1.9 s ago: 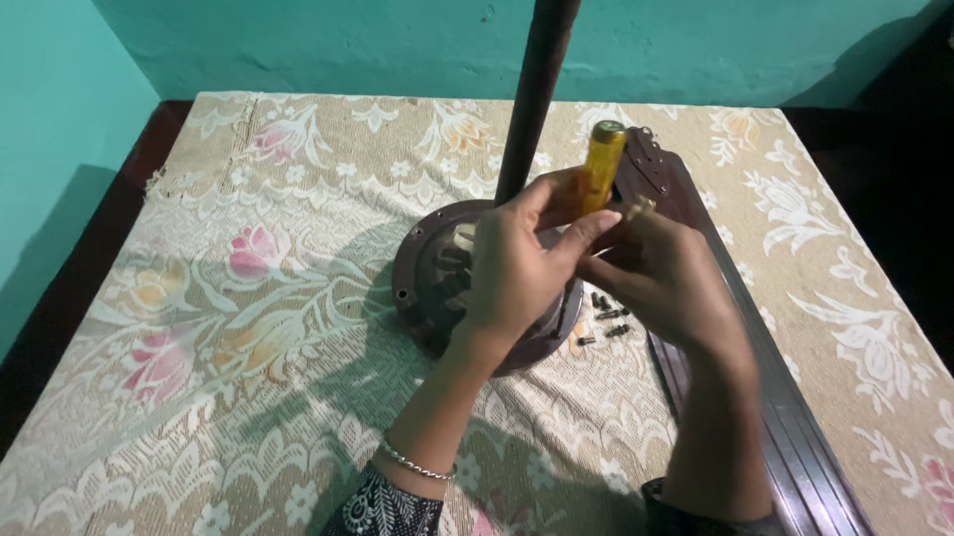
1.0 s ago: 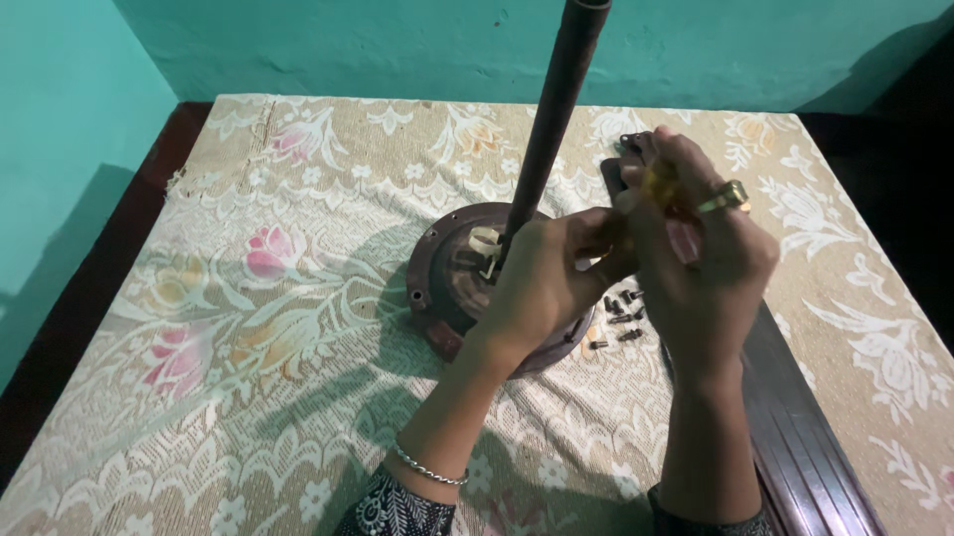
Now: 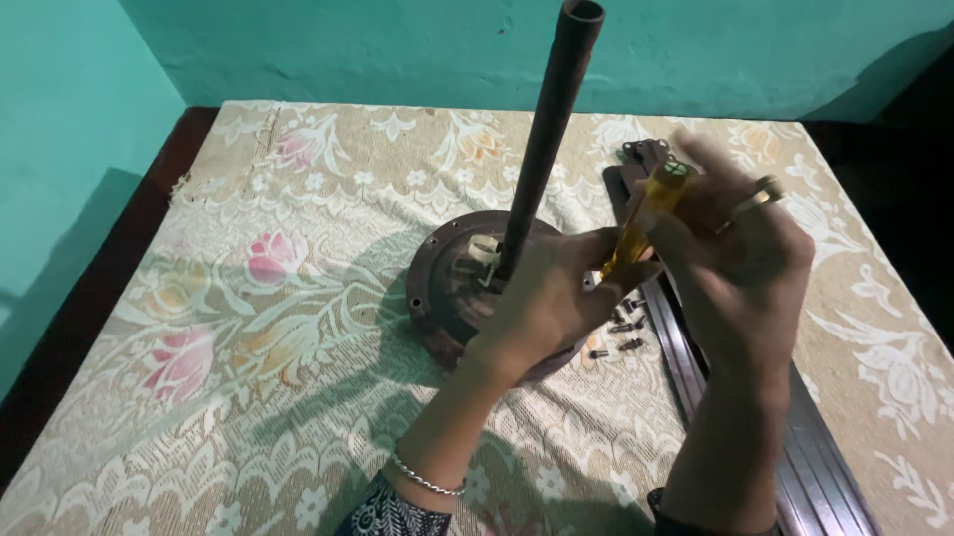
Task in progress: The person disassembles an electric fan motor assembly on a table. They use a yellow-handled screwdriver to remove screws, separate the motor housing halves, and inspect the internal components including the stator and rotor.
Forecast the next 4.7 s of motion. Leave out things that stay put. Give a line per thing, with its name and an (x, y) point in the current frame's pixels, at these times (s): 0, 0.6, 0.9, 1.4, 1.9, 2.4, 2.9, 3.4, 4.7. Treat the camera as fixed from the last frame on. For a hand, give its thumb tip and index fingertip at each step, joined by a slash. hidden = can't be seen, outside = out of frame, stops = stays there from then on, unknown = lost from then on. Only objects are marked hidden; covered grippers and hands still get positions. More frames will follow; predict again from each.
yellow-handled screwdriver: (629, 246) (623, 232) (629, 235) (623, 220) (610, 219) (630, 220) (619, 226) (628, 224) (608, 224)
left hand: (631, 278)/(643, 252) (631, 272)/(643, 204) (636, 263)/(623, 233) (620, 248)/(612, 219) (612, 257)/(616, 236) (613, 265)/(615, 233) (611, 251)/(599, 230) (630, 256)/(604, 237) (622, 250)/(610, 212)
right hand: (647, 218)/(681, 145) (639, 203)/(698, 134) (626, 195)/(669, 143) (609, 207)/(662, 142) (600, 198)/(635, 142) (607, 219)/(657, 154) (602, 220)/(660, 145) (615, 216)/(668, 149) (619, 217)/(660, 138)

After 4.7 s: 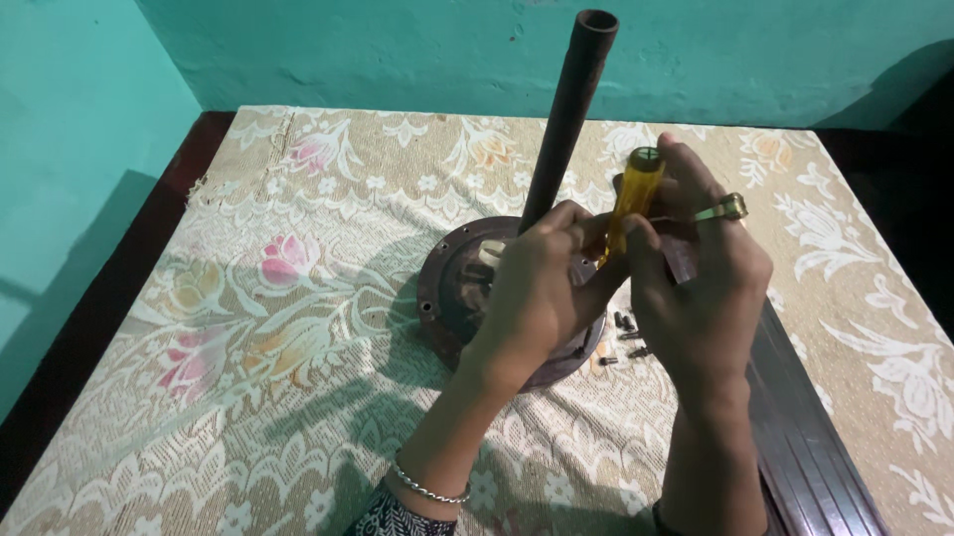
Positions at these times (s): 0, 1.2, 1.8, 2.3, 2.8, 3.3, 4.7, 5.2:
yellow-handled screwdriver: (622, 231) (601, 218) (583, 204) (609, 216) (617, 219) (612, 213) (590, 283) (625, 319)
left hand: (635, 257)/(623, 218) (616, 250)/(603, 234) (610, 216)/(596, 189) (635, 235)/(621, 205) (641, 240)/(623, 207) (633, 234)/(622, 207) (547, 239)/(527, 237) (510, 278)/(481, 232)
right hand: (633, 224)/(675, 146) (654, 225)/(661, 208) (575, 334)/(582, 334) (631, 321)/(632, 321) (640, 327)/(635, 319) (612, 299)/(622, 283) (593, 263)/(590, 247) (622, 298)/(633, 276)

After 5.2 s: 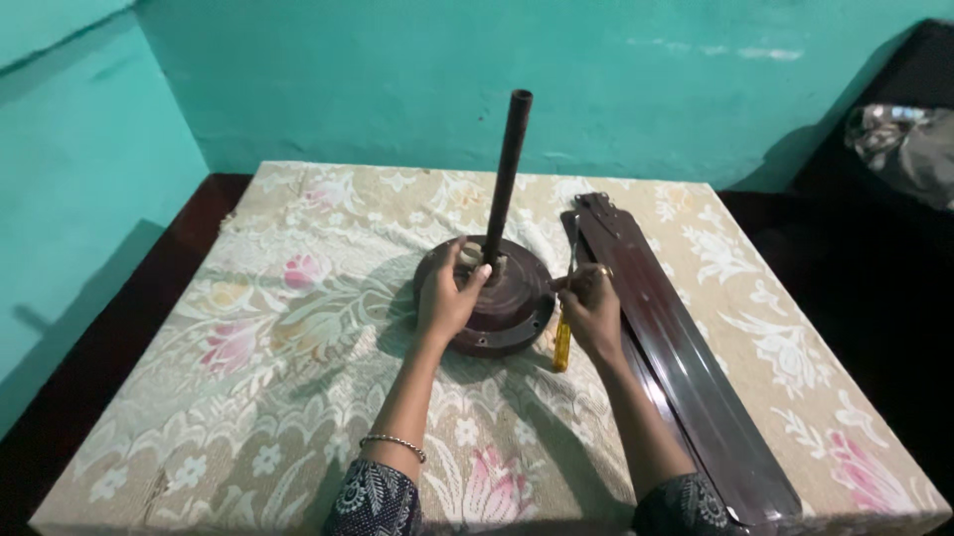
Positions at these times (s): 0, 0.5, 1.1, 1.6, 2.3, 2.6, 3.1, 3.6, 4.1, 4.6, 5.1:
yellow-handled screwdriver: (568, 305) (570, 332) (572, 363) stops
left hand: (487, 269)/(467, 241) (463, 273)/(462, 255) (475, 261)/(473, 239) (480, 256)/(484, 252) (483, 257)/(481, 264) stops
right hand: (565, 291)/(572, 276) (550, 321)/(577, 299) (521, 271)/(521, 260) (506, 266)/(508, 255) (502, 270)/(508, 258) (503, 273)/(511, 265) (506, 272)/(512, 263) (504, 274)/(515, 260) (510, 271)/(515, 263) (504, 270)/(511, 267) (511, 269)/(517, 262)

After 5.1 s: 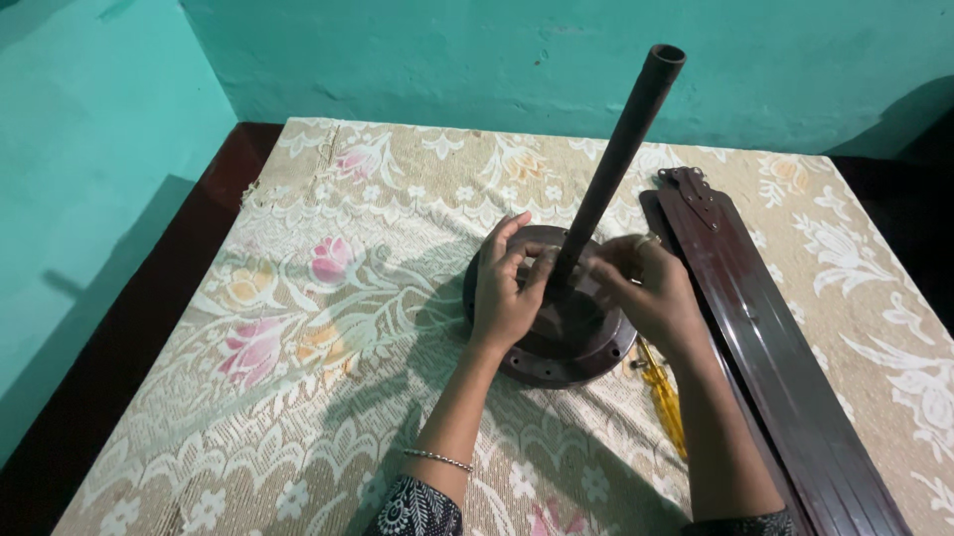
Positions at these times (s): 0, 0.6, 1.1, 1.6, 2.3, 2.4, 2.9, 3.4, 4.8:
left hand: (556, 255)/(547, 257) (553, 254)/(549, 252) (554, 253)/(551, 253) (552, 252)/(551, 250) (553, 253)/(552, 255) (555, 252)/(551, 251) (557, 251)/(552, 252) (547, 254)/(550, 253) (643, 300)/(612, 239)
right hand: (590, 269)/(597, 258) (587, 275)/(597, 256) (597, 270)/(596, 255) (588, 262)/(589, 254) (589, 270)/(594, 261) (591, 274)/(599, 264) (599, 261)/(598, 259) (608, 268)/(615, 259) (677, 285)/(680, 279)

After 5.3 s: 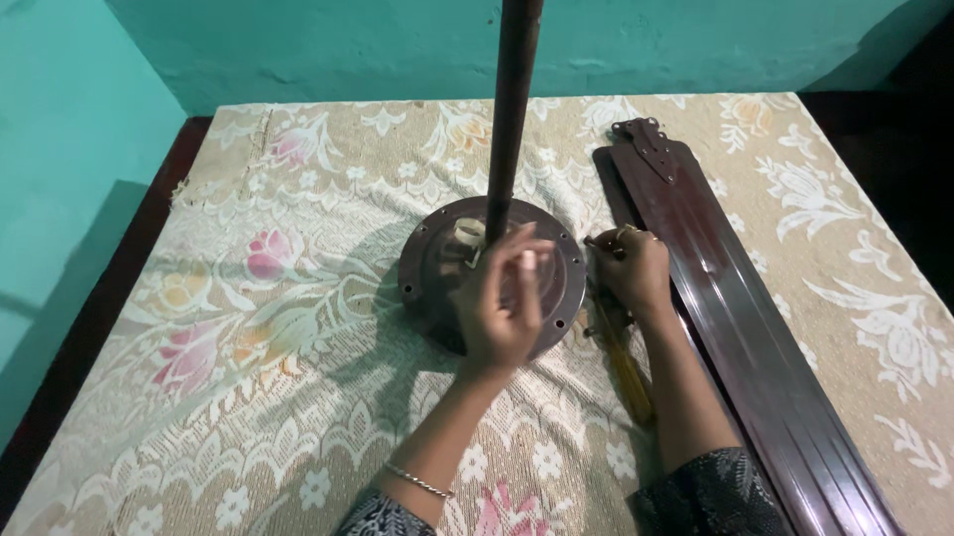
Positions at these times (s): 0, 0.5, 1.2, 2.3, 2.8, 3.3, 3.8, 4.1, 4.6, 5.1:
yellow-handled screwdriver: (617, 354) (617, 354) (621, 358) (676, 375) (668, 356) (646, 366) (628, 385) (637, 386) (638, 398) (656, 363)
left hand: (539, 253)/(534, 220) (464, 230)/(434, 192) (531, 267)/(440, 199) (528, 254)/(481, 205) (530, 252)/(498, 235) (513, 231)/(492, 225) (514, 226)/(498, 238) (518, 222)/(500, 225) (535, 235)/(512, 227) (514, 227)/(495, 220)
right hand: (600, 251)/(602, 239) (617, 251)/(612, 245) (609, 372)/(627, 349) (704, 404)/(687, 380) (690, 371)/(662, 349) (652, 387)/(637, 349) (654, 411)/(640, 378) (645, 413)/(632, 364) (631, 412)/(629, 383) (665, 376)/(659, 358)

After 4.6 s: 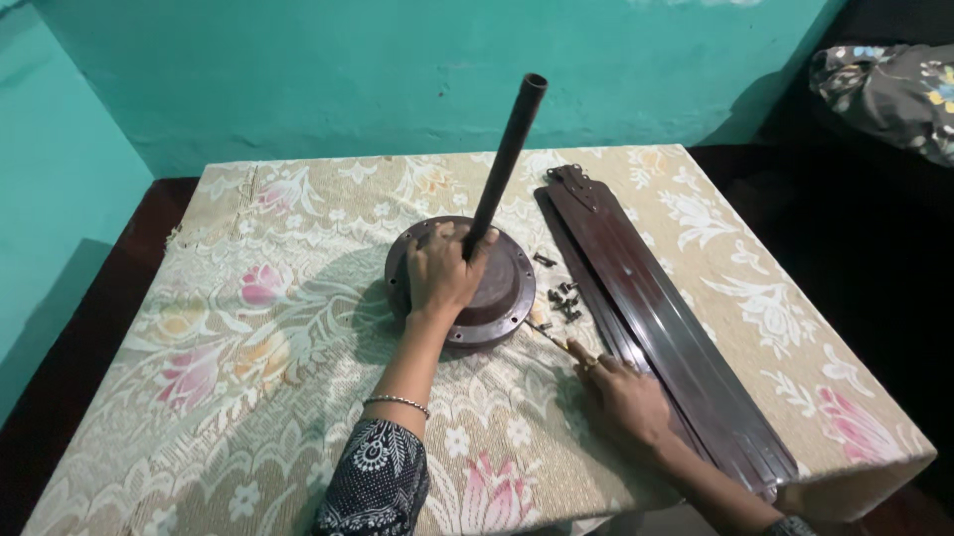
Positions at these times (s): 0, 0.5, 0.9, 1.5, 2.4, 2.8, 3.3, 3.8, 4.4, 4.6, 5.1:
yellow-handled screwdriver: (581, 357) (594, 332) (649, 363) (548, 303) (516, 252) stops
brown fan motor housing with downrod and stator: (462, 272) (462, 271) (451, 269) (462, 277) (457, 262) (455, 258) (444, 260) (451, 258) (463, 241) (461, 235) (458, 228)
left hand: (493, 236)/(474, 237) (477, 233)/(460, 232) (470, 232)/(453, 233) (477, 247)/(444, 217) (471, 225)/(474, 203) (470, 216)/(477, 199) (313, 196)/(352, 172) (353, 204)/(391, 224) (386, 188)/(386, 238) (383, 189)/(383, 235) (384, 201)/(393, 236)
right hand: (579, 377)/(576, 356) (602, 345)/(597, 334) (655, 393)/(644, 365) (539, 313)/(550, 300) (462, 250)/(460, 248) (463, 243)/(466, 240) (465, 214)/(456, 211) (480, 203)/(452, 198) (516, 188)/(468, 201) (551, 181)/(500, 204) (511, 193)/(510, 195)

